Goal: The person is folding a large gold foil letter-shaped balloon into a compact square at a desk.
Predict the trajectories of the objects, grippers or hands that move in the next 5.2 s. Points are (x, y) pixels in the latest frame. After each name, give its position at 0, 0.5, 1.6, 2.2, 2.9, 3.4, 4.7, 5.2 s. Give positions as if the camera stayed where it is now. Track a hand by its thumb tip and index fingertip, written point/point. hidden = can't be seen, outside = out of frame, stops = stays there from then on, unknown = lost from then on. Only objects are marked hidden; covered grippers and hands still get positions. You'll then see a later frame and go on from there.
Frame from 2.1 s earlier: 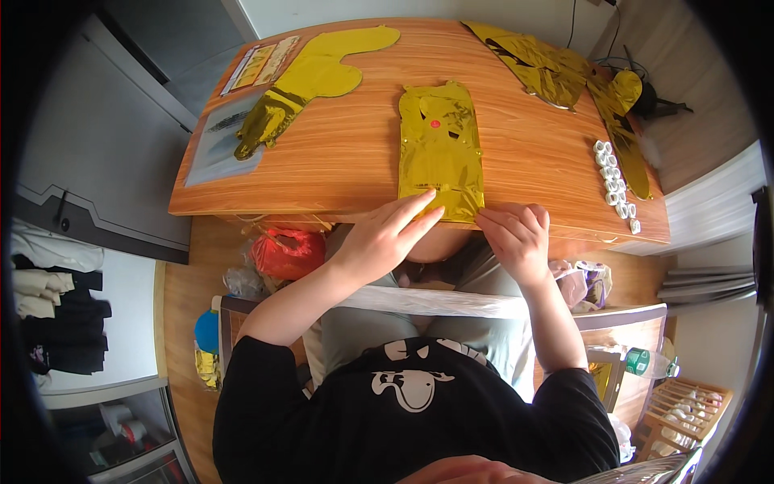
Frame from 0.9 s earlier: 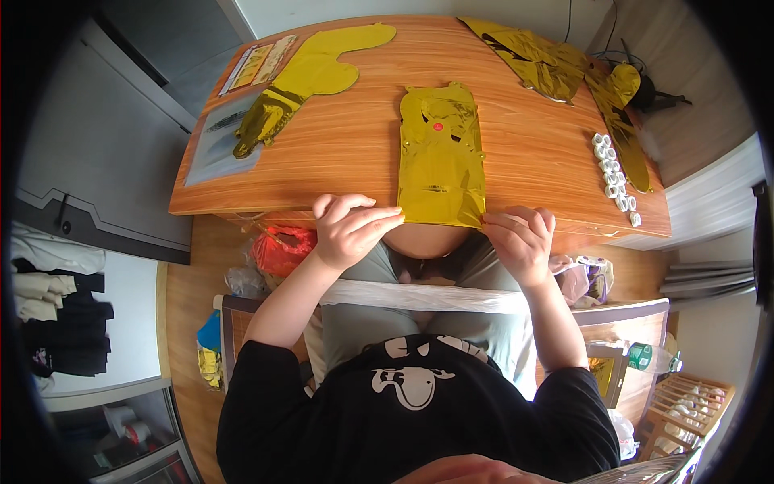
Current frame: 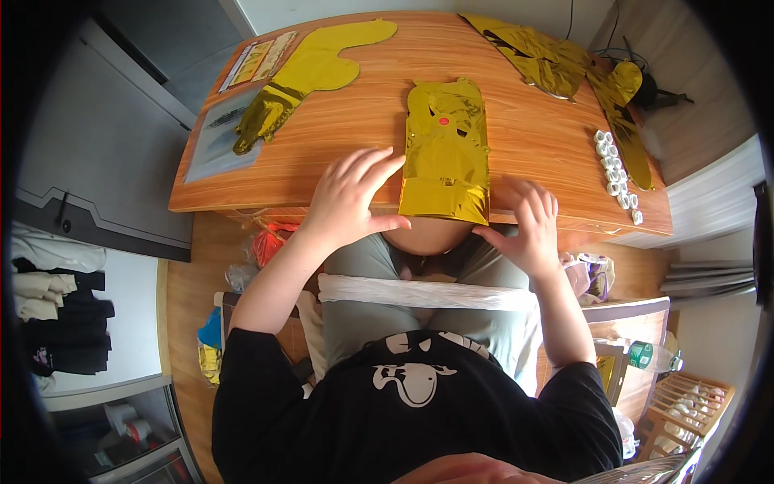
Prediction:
partly folded gold foil balloon: (445, 150) (447, 147) (447, 159) (445, 160) (448, 152) (454, 126) (444, 172) (446, 173)
left hand: (408, 223)/(399, 155) (408, 225)/(419, 142) (394, 211)/(433, 168) (393, 204)/(429, 164) (404, 184)/(424, 160) (414, 147)/(404, 124) (396, 201)/(424, 179) (400, 200)/(426, 178)
right hand: (486, 226)/(500, 194) (478, 225)/(486, 151) (489, 205)/(474, 164) (487, 202)/(471, 162) (484, 189)/(473, 165) (473, 148)/(484, 146) (489, 209)/(471, 187) (487, 207)/(471, 186)

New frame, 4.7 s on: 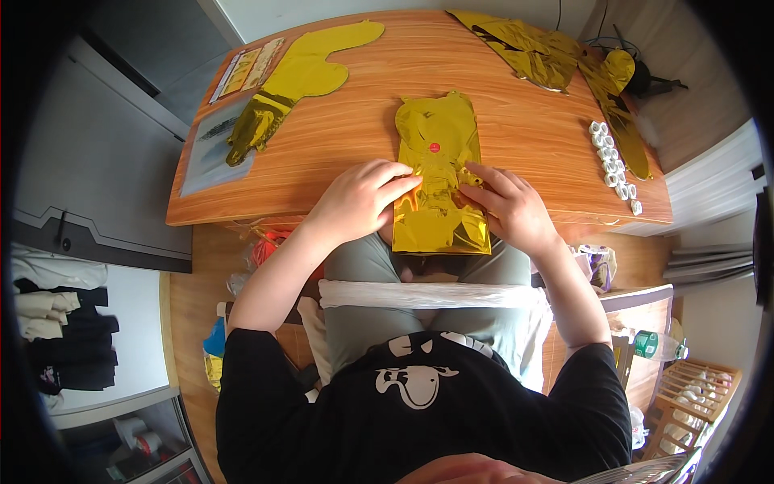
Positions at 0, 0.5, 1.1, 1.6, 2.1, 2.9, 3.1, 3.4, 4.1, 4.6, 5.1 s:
partly folded gold foil balloon: (439, 173) (440, 173) (442, 137) (438, 135) (442, 134) (445, 138) (445, 138) (443, 137) (439, 137) (435, 136) (442, 136)
left hand: (392, 204)/(419, 181) (396, 204)/(421, 180) (406, 165)/(385, 114) (410, 146)/(400, 98) (447, 161)/(461, 127) unknown
right hand: (486, 208)/(467, 187) (484, 206)/(466, 185) (469, 161)/(480, 138) (464, 149)/(488, 113) (465, 147)/(486, 113) (478, 172)/(482, 138) (484, 160)/(487, 124) (466, 173)/(466, 123) (466, 181)/(468, 124) (465, 184)/(469, 117) (473, 176)/(475, 118)

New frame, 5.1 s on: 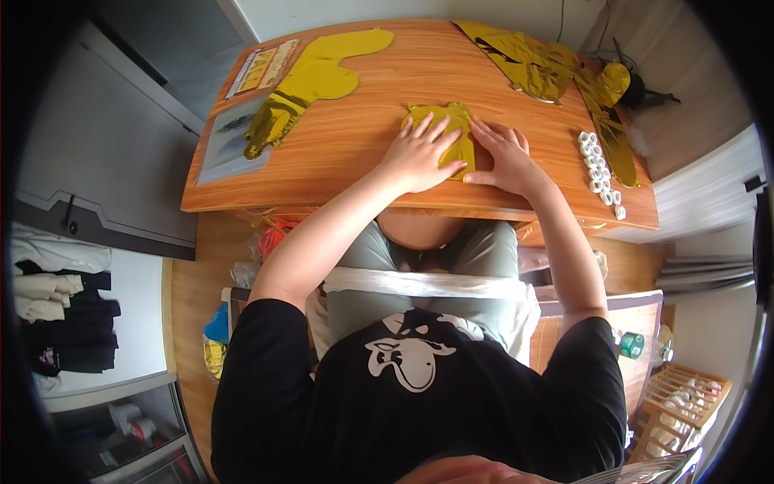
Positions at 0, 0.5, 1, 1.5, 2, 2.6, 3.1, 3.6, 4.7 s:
partly folded gold foil balloon: (440, 142) (442, 144) (443, 143) (441, 143) (441, 141) (433, 140) (434, 141) (431, 174) (431, 172)
left hand: (461, 165)/(457, 128) (459, 168)/(456, 130) (464, 173)/(456, 130) (461, 173)/(456, 130) (463, 185)/(453, 128) (412, 176)/(416, 120) (399, 183)/(401, 118) (425, 217)/(431, 180) (435, 151)/(445, 125)
right hand: (467, 178)/(471, 127) (489, 192)/(482, 180) (499, 209)/(481, 179) (487, 202)/(474, 180) (464, 136)/(456, 124) (421, 155)/(434, 118) (419, 159)/(431, 120) (436, 186)/(433, 147) (458, 153)/(465, 129)

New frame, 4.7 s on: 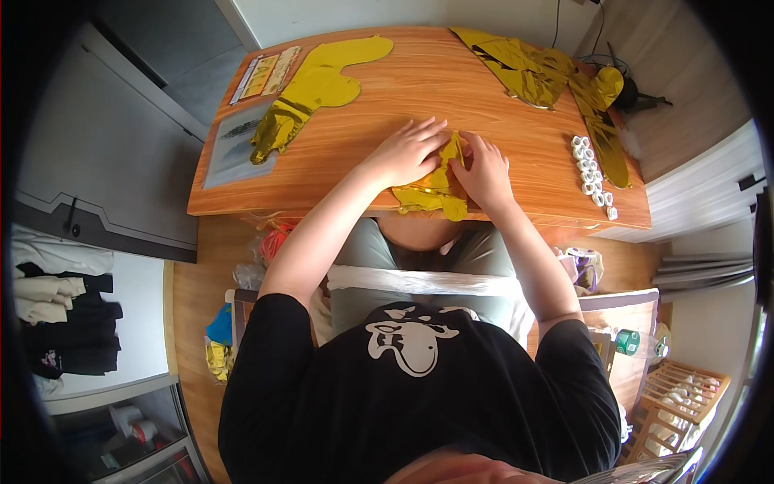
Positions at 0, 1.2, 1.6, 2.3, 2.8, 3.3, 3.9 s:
left hand: (435, 156)/(445, 131) (445, 165)/(446, 137) (447, 165)/(449, 134) (448, 166)/(449, 134) (449, 167)/(451, 136) (442, 163)/(449, 136) (446, 159)/(460, 138)
right hand: (457, 158)/(464, 135) (461, 154)/(452, 144) (465, 159)/(459, 152) (463, 154)/(454, 146) (466, 160)/(459, 152) (467, 172)/(456, 161) (467, 171)/(455, 163)

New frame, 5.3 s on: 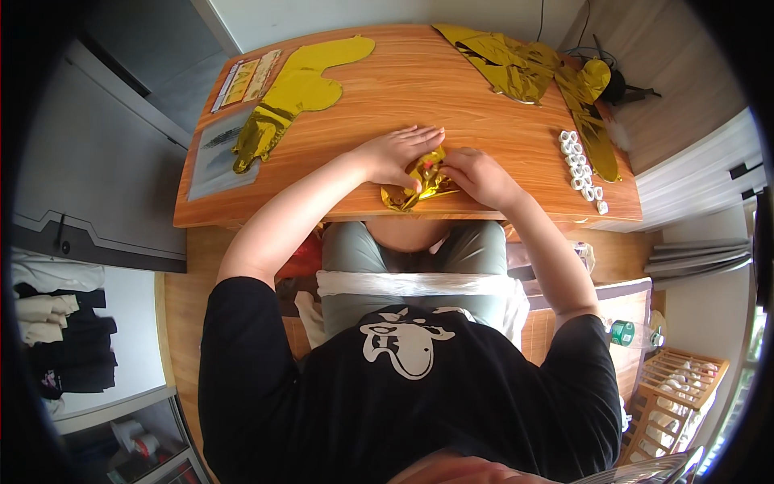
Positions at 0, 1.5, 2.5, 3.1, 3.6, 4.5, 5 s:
partly folded gold foil balloon: (422, 174) (425, 186) (430, 187) stops
left hand: (419, 198)/(443, 133) (421, 175)/(414, 145) unknown
right hand: (446, 173)/(446, 168) (443, 179)/(438, 173) (443, 200)/(447, 193) (452, 206)/(457, 199) (454, 202)/(461, 199) (452, 208)/(462, 206) (465, 232)/(462, 218)

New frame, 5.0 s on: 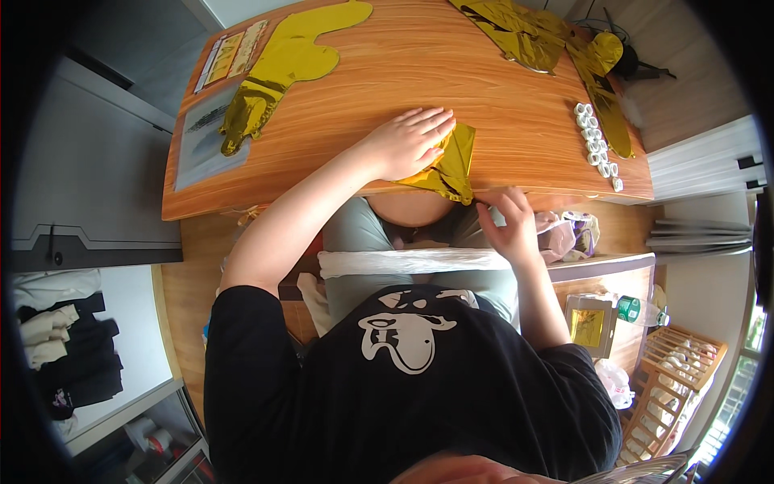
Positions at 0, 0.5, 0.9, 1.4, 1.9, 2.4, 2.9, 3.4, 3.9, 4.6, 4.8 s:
left hand: (438, 150)/(451, 119) (436, 151)/(452, 119) (436, 149)/(453, 120) (427, 141)/(449, 110) (392, 174)/(412, 116) (389, 180)/(413, 117) (431, 205)/(432, 160) (425, 214)/(430, 163) (438, 167)/(457, 139) (435, 160)/(455, 140) (436, 158)/(456, 139)
right hand: (480, 207)/(478, 193) (474, 185)/(462, 173) (457, 164)/(454, 155) (446, 144)/(449, 141) (441, 142)/(451, 142) (439, 140)/(449, 138) (440, 140)/(447, 137) (459, 189)/(450, 166) (435, 182)/(442, 165) (451, 162)/(452, 151) (454, 161)/(454, 152)

